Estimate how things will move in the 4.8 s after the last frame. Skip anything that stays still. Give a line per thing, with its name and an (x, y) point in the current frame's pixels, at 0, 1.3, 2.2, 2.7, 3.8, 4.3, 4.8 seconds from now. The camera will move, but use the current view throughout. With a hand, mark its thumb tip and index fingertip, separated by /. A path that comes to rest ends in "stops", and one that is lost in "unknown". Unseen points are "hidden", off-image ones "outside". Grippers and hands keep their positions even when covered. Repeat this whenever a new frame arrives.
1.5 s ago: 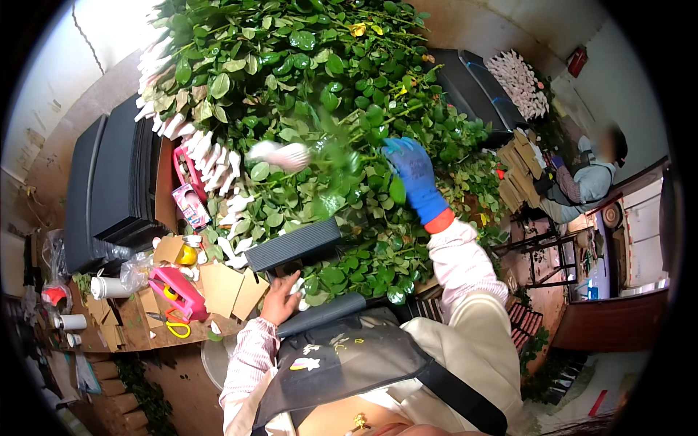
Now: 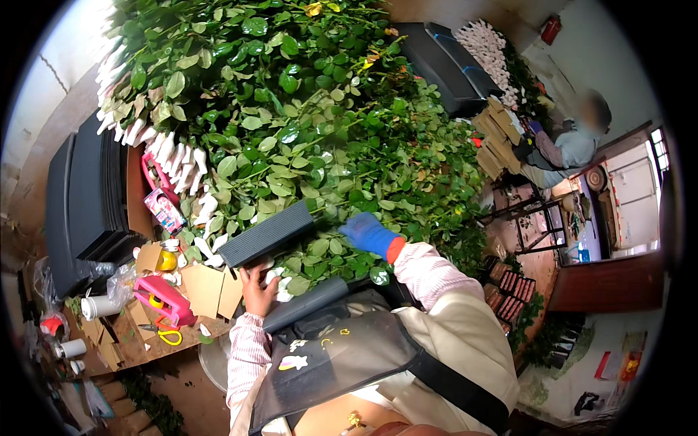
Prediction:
long-stemmed rose: (333, 242) (310, 243) hidden hidden hidden hidden hidden
white foam bud sleeves: hidden (281, 277) (249, 284) (251, 289) (268, 297) (273, 306) (280, 323)
left hand: (276, 280)/(263, 264) (285, 276)/(267, 258) (249, 281)/(244, 278) (256, 285)/(249, 290) (263, 293)/(268, 295) (283, 296)/(279, 296) (268, 304)/(272, 310)
right hand: (351, 237)/(347, 233) (311, 273)/(297, 253) (305, 254)/(297, 237) (302, 258)/(296, 238) (300, 270)/(294, 244) (310, 287)/(310, 278) (301, 282)/(301, 280)

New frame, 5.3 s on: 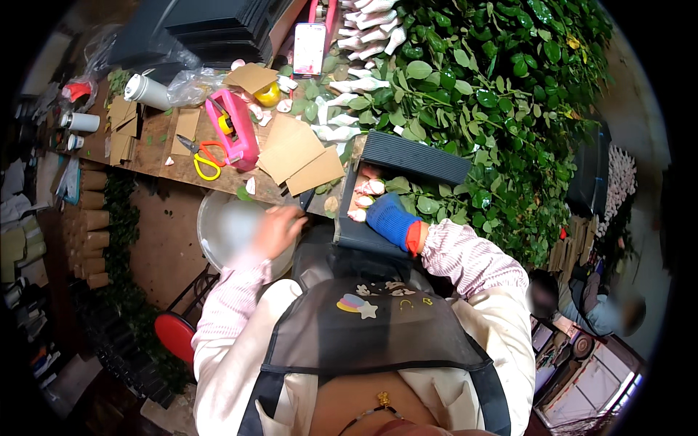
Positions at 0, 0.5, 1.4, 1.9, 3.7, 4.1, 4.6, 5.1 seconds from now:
left hand: (305, 224)/(298, 217) (358, 221)/(356, 179) (364, 208)/(360, 179) (365, 200)/(364, 188) (365, 187)/(360, 174) (369, 188)/(359, 177) (321, 184)/(326, 177) (365, 185)/(347, 161)
right hand: (356, 218)/(354, 209) (371, 207)/(376, 202) (373, 199)/(379, 191) (387, 203)/(392, 190) (371, 186)/(373, 182) (377, 187)/(380, 183) (374, 203)/(379, 192) (393, 214)/(395, 192)

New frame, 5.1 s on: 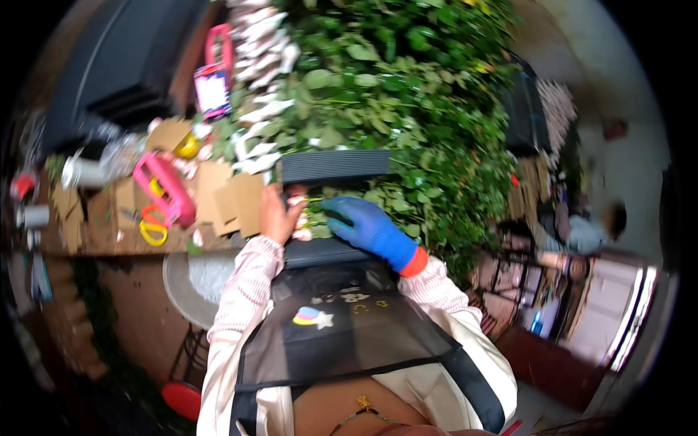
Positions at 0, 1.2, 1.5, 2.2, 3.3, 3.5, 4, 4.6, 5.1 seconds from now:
black corrugated sheet: (140, 52) (140, 52) (140, 52) (140, 52) (128, 39) (107, 29) (389, 76) (334, 141) (342, 146)
left hand: (302, 203)/(279, 186) (302, 205)/(280, 191) (299, 205)/(278, 191) (254, 212)/(250, 203) (142, 78)/(135, 68) (98, 109)/(91, 102) (293, 213)/(264, 196) (292, 225)/(278, 235) (324, 228)/(329, 194)
right hand: (333, 224)/(329, 203) (425, 239)/(421, 242) (431, 223)/(440, 222) (322, 218)/(311, 198) (301, 237)/(297, 225) (299, 225)/(291, 202) (368, 205)/(368, 195) (336, 237)/(324, 226) (340, 238)/(333, 230)

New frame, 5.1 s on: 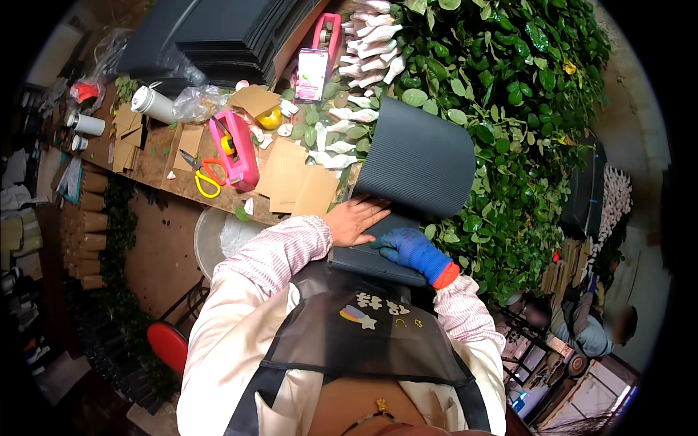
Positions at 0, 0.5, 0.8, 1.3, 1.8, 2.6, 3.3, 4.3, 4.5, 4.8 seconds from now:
black corrugated sheet: (414, 169) (399, 159) (418, 159) (419, 152) (422, 156) (410, 160) stops
small brown cardboard piece: (315, 192) (315, 192) (315, 192) (315, 192) (315, 192) (315, 192) (315, 192) (330, 220) (377, 226) (370, 226)
left hand: (372, 240)/(388, 210) (372, 244)/(379, 216) (372, 245)/(392, 208) (320, 117)/(315, 99) (306, 60)/(294, 60) (370, 245)/(385, 207) (371, 242)/(382, 205) (372, 243)/(384, 211) (365, 240)/(376, 220) (359, 236)/(369, 218)
right hand: (383, 254)/(379, 244) (370, 203)/(374, 175) (376, 244)/(383, 228) (371, 243)/(380, 229) (374, 245)/(381, 234) (377, 252)/(383, 243) (314, 206)/(297, 187) (356, 229)/(354, 213) (386, 238)/(385, 232) (378, 235)/(382, 242)

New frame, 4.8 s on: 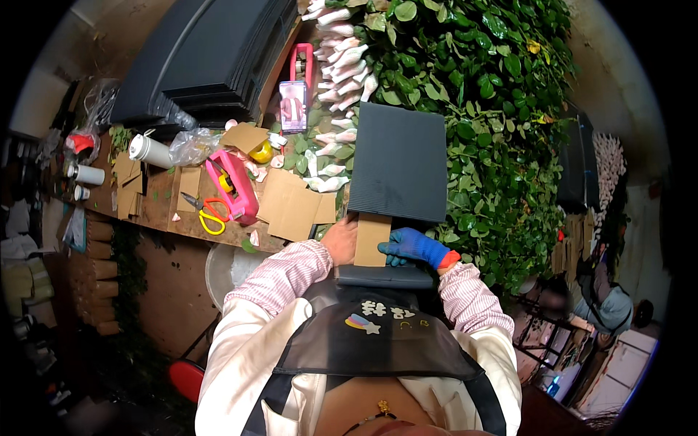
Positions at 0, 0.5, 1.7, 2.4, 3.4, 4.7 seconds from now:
black corrugated sheet: (398, 172) (398, 172) (398, 172) (398, 172) (391, 185) (401, 191)
long-stemmed rose: hidden hidden (522, 191) (428, 264) stops
left hand: (363, 252)/(370, 233) (342, 241)/(348, 224) (354, 256)/(357, 237) (355, 259)/(364, 248) (356, 264)/(363, 253) (360, 260)/(364, 241)
right hand: (381, 248)/(386, 254) (371, 244)/(380, 256) (535, 235)/(537, 222) (446, 219)/(448, 211) (438, 175)/(437, 160) (454, 159)/(452, 144)

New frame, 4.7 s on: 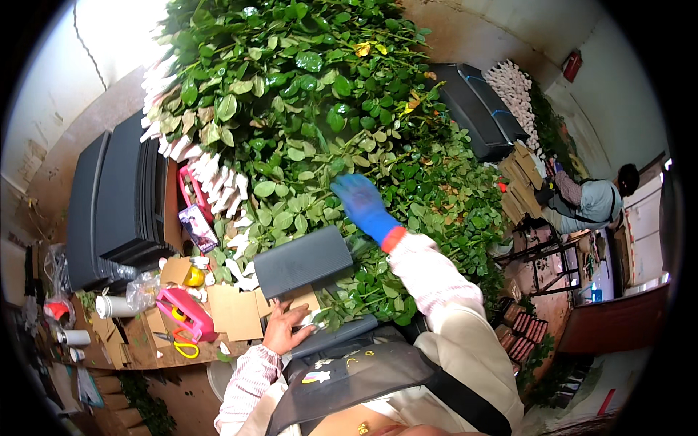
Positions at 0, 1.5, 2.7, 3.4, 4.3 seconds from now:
long-stemmed rose: hidden (328, 194) (366, 284) stops
long-stemmed rose: hidden hidden (333, 175) (334, 179) (319, 205)
left hand: (312, 329)/(308, 312) (308, 314)/(305, 304) (310, 310)/(299, 293) stops
right hand: (345, 200)/(336, 189) (347, 183)/(343, 181) (343, 181)/(337, 171) (371, 181)/(367, 165) (360, 190)/(343, 178)

